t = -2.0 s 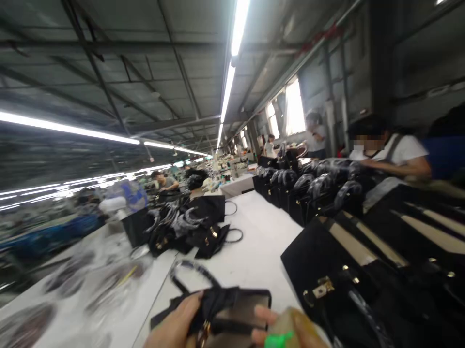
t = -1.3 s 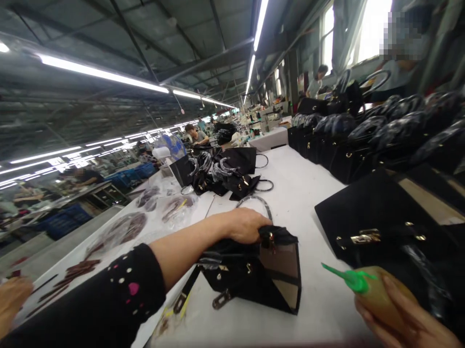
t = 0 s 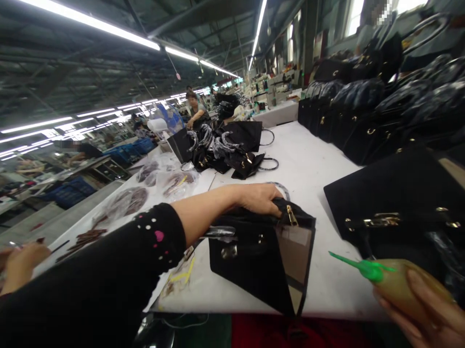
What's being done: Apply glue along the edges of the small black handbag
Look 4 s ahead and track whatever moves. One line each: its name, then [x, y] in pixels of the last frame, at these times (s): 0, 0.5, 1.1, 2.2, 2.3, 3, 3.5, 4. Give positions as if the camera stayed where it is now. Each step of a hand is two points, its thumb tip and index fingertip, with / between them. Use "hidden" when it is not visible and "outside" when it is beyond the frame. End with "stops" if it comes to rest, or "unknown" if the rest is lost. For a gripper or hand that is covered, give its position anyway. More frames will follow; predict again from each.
small black handbag with tan sides: [260, 253] [259, 273] [260, 276] stops
glue bottle with green nozzle: [402, 286] [373, 279] [344, 273] [350, 264] [344, 262] [347, 267] [345, 273] [347, 284]
left hand: [277, 219]/[275, 218] [281, 231]/[280, 230] stops

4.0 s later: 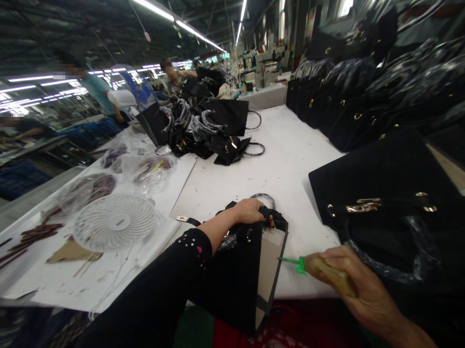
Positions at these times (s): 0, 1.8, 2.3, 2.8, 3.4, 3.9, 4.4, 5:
small black handbag with tan sides: [241, 267] hidden hidden [244, 257] [238, 261] [241, 262] [237, 258] [241, 262]
glue bottle with green nozzle: [325, 272] hidden hidden [329, 265] [325, 284] [323, 296] [322, 294] [325, 309]

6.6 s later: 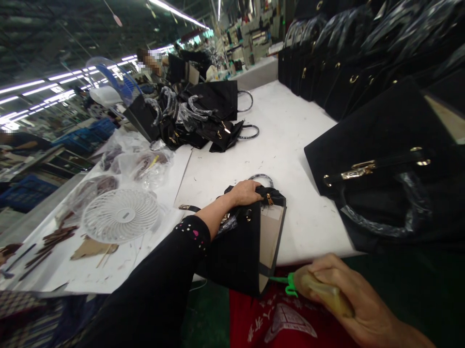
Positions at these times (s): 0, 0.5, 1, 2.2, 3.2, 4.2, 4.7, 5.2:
small black handbag with tan sides: [243, 240] [243, 204] [238, 198] [244, 224] [250, 225] [251, 228] [250, 233] [251, 246]
glue bottle with green nozzle: [320, 291] [330, 262] [339, 235] [336, 230] [343, 233] [344, 255] [342, 252] [346, 249]
left hand: [262, 197]/[261, 197] [246, 182]/[247, 185] [233, 182]/[246, 175] [246, 200]/[261, 198] [257, 202]/[267, 200] [252, 208]/[267, 207] [254, 213]/[267, 212] [249, 231]/[267, 230]

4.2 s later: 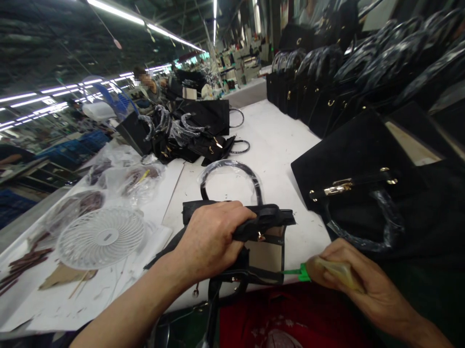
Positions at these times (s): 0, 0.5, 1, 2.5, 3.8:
small black handbag with tan sides: [236, 251] [234, 258] [235, 273] [240, 278] [240, 282]
glue bottle with green nozzle: [331, 275] [328, 272] [332, 269] [329, 279] [339, 293]
left hand: [238, 230]/[253, 228] [239, 236]/[252, 234] [232, 256]/[251, 254] [224, 289]/[244, 277] [228, 296]/[249, 281]
right hand: [325, 266]/[322, 266] [323, 267]/[321, 266] [330, 268]/[327, 266] [328, 277]/[328, 284] [335, 295]/[332, 294]

